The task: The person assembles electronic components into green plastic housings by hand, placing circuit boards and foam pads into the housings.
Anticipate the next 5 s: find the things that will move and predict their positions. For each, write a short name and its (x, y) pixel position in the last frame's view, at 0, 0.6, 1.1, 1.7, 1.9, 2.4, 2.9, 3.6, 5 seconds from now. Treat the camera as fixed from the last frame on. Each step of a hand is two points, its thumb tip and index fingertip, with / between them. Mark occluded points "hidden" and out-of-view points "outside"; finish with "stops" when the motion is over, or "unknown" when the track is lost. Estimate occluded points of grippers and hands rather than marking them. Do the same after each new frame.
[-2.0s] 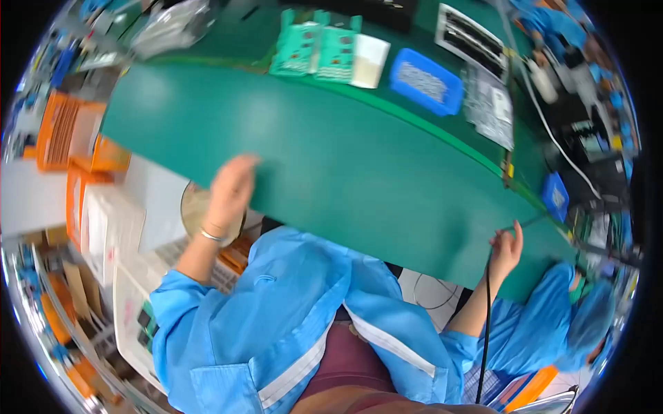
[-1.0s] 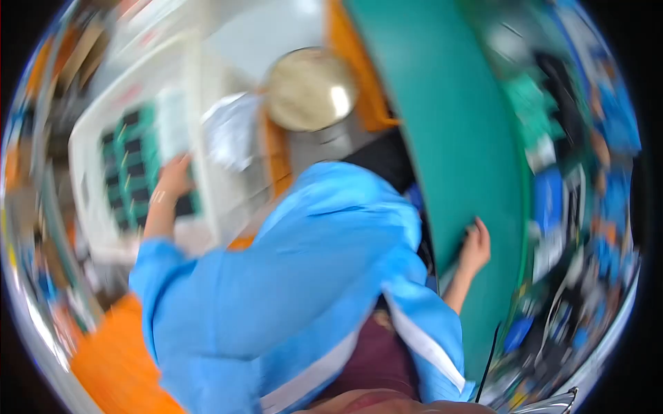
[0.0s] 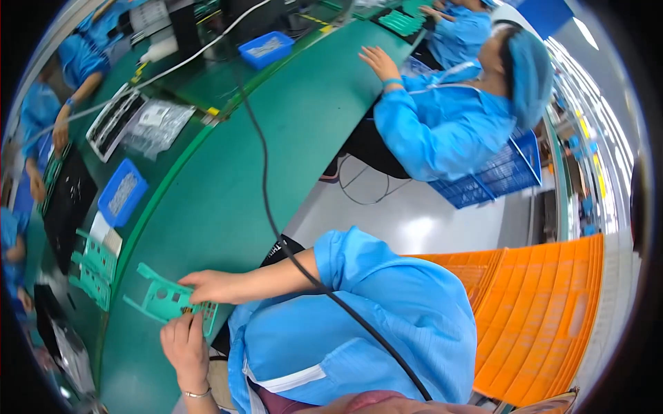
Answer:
green plastic housing: (174, 300) (158, 304) (153, 323) (146, 320) (146, 316) (152, 314) (146, 320) (154, 314) (150, 310)
small gray plastic piece: hidden hidden hidden (130, 196) (175, 217) (182, 216) (177, 215) (153, 324) hidden
left hand: (196, 332)/(196, 316) (151, 319)/(154, 285) (150, 332)/(150, 306) (143, 329)/(143, 304) (143, 325)/(145, 301) (145, 322)/(147, 295) (135, 341)/(138, 299) (138, 335)/(153, 301) (139, 326)/(145, 292)
right hand: (191, 302)/(175, 289) (174, 294)/(160, 280) (130, 179)/(131, 177) (133, 199)/(132, 191) (177, 216)/(175, 213) (186, 214)/(184, 212) (179, 213)/(179, 210) (153, 323)/(157, 319) (153, 317)/(147, 315)

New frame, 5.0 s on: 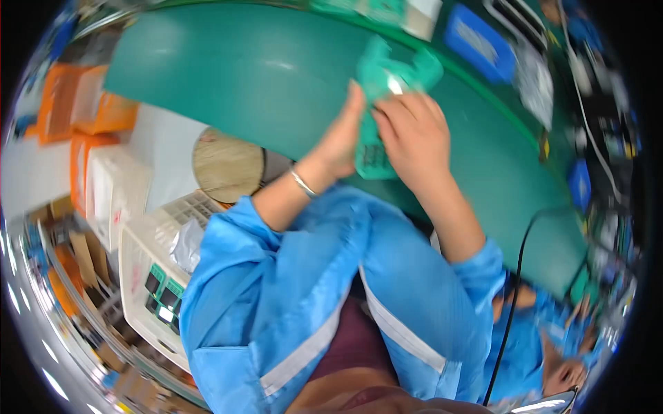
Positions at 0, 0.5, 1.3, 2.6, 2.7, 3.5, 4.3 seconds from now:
green plastic housing: (385, 109) (352, 137) (389, 135) (393, 87) (395, 81) (427, 13) (426, 35)
green plastic housing: hidden (206, 319) (206, 319) (206, 319) (206, 319) (206, 319) (221, 316)
left hand: (350, 85)/(398, 94) (358, 94)/(396, 101) (344, 96)/(394, 120) (354, 60)/(394, 73) (356, 54)/(395, 66) (128, 248)/(126, 241) (209, 306)/(215, 312)
right hand: (382, 117)/(384, 108) (387, 110)/(393, 115) (369, 118)/(373, 125) (402, 120)/(410, 93) (404, 116)/(415, 91) (451, 42)/(449, 30) (478, 121)/(480, 115)

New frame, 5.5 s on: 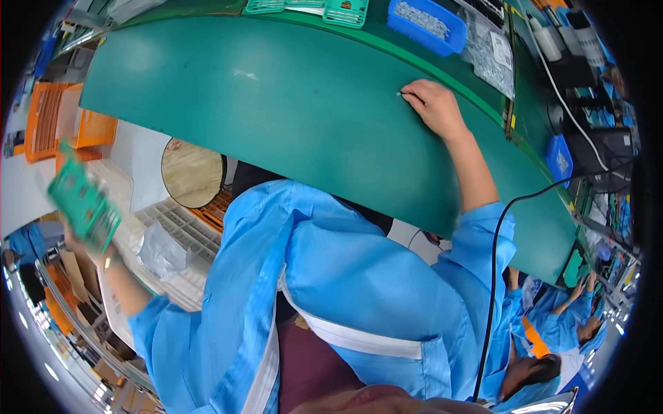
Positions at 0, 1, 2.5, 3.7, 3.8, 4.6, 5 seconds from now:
green plastic housing: (83, 204) (294, 81) (295, 82) (304, 132) (310, 133) (303, 139) (358, 124)
black foam mat: hidden hidden hidden (84, 77) (83, 77) (86, 74) (118, 45)
small gray plastic piece: (399, 94) (309, 78) hidden hidden hidden hidden hidden
left hand: (71, 229)/(78, 193) (257, 57)/(317, 62) (269, 64)/(315, 63) (99, 95)/(91, 87) (95, 95)/(88, 87) (93, 100)/(89, 93) (106, 105)/(105, 83)
right hand: (407, 96)/(407, 92) (321, 78)/(324, 86) (297, 114)/(283, 87) (330, 137)/(334, 114) (334, 139)/(339, 115) (329, 143)/(332, 119) (383, 136)/(384, 114)

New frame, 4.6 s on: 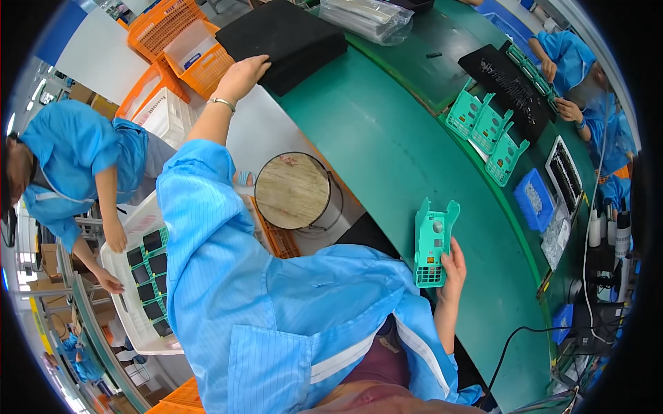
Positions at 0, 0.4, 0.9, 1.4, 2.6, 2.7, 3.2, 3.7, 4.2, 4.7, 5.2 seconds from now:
green plastic housing: (434, 245) (469, 253) (478, 265) (474, 249) (474, 249) (492, 280) (495, 276) (504, 282) stops
green plastic housing: (466, 112) (466, 112) (466, 112) (468, 106) (436, 211) (440, 217) stops
black foam mat: (280, 37) (388, 76) (415, 199) (444, 237) stops
white sheet of gray adhesive pads: (480, 150) (480, 150) (480, 150) (480, 150) (480, 150) (480, 150) (483, 150) (454, 272) (437, 278) (440, 274) (436, 280)
small gray foam pad: hidden hidden hidden hidden hidden hidden hidden hidden (457, 299) (452, 301) (489, 276)
left hand: (268, 66)/(266, 56) (394, 143)/(419, 133) (386, 164)/(383, 139) (469, 127)/(462, 121) (442, 217)/(434, 212) (458, 176)/(458, 170) (460, 139)/(470, 138) (437, 271)/(459, 263) (466, 268)/(466, 266) (466, 264)/(468, 262) (461, 270)/(464, 269)
right hand: (445, 256)/(449, 238) (476, 268)/(479, 251) (483, 275)/(492, 264) (503, 207)/(506, 205) (492, 293)/(499, 285) (507, 279)/(512, 270) (509, 249)/(508, 239) (467, 288)/(468, 279) (464, 303)/(468, 299) (459, 303)/(461, 301) (497, 281)/(496, 281)

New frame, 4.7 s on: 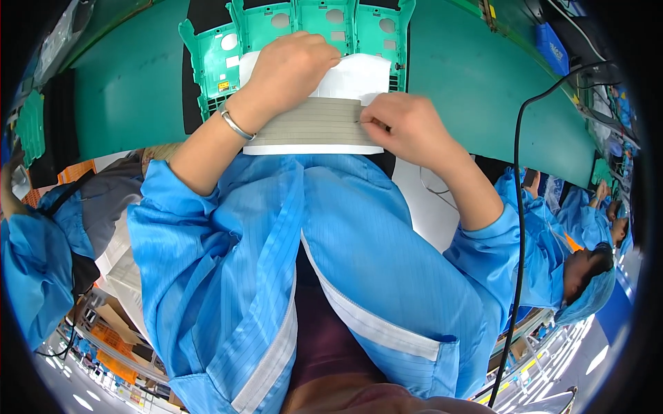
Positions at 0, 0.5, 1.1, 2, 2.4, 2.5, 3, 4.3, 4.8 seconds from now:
white sheet of gray adhesive pads: (316, 106) (319, 114) (320, 118) (311, 114) (290, 115) (286, 121) (280, 121) (271, 126) (251, 130)
small gray foam pad: (364, 120) (391, 47) (390, 49) hidden hidden hidden hidden hidden hidden
small gray foam pad: hidden hidden hidden (356, 113) (346, 90) (348, 52) (338, 40) hidden hidden
small gray foam pad: hidden hidden hidden hidden hidden hidden hidden (316, 78) (290, 43)
left hand: (333, 63)/(334, 60) (335, 75)/(339, 71) (337, 78)/(341, 72) (337, 75)/(338, 71) (304, 82)/(312, 75) (298, 85)/(305, 79) (300, 87)/(306, 81) (291, 90)/(298, 82) (275, 96)/(280, 87)
right hand: (378, 114)/(378, 110) (409, 45)/(410, 46) (404, 45)/(403, 45) (368, 119)/(372, 117) (360, 89)/(359, 85) (357, 54)/(357, 51) (348, 38)/(351, 35) (328, 79)/(329, 75) (299, 38)/(308, 37)

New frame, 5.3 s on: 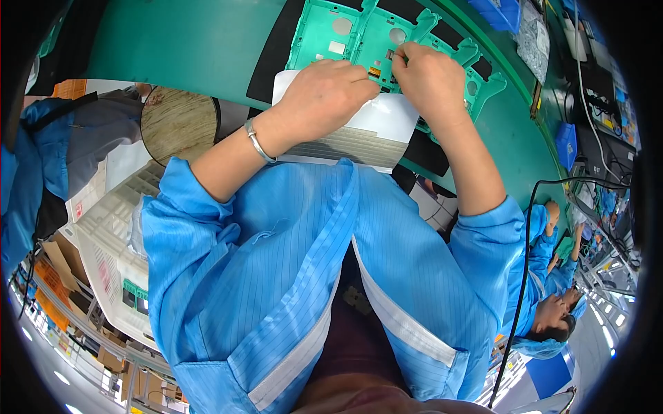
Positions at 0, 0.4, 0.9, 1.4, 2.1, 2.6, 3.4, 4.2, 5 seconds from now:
white sheet of gray adhesive pads: (347, 124) (347, 127) (349, 126) (346, 128) (335, 128) (337, 129) (362, 131) stops
small gray foam pad: hidden hidden hidden (374, 131) (341, 48) (342, 48) hidden hidden hidden
left hand: (362, 97)/(369, 93) (363, 100)/(369, 95) (365, 96)/(369, 91) (363, 97)/(369, 92) (342, 105)/(347, 101) (346, 107)/(349, 104) (374, 106)/(382, 102) (374, 102)/(380, 98) (376, 101)/(378, 99)
right hand: (401, 57)/(405, 57) (402, 60)/(406, 62) (402, 141)/(404, 134) (385, 140)/(388, 138) (354, 45)/(356, 43) (351, 44)/(353, 45) (405, 58)/(406, 56) stops

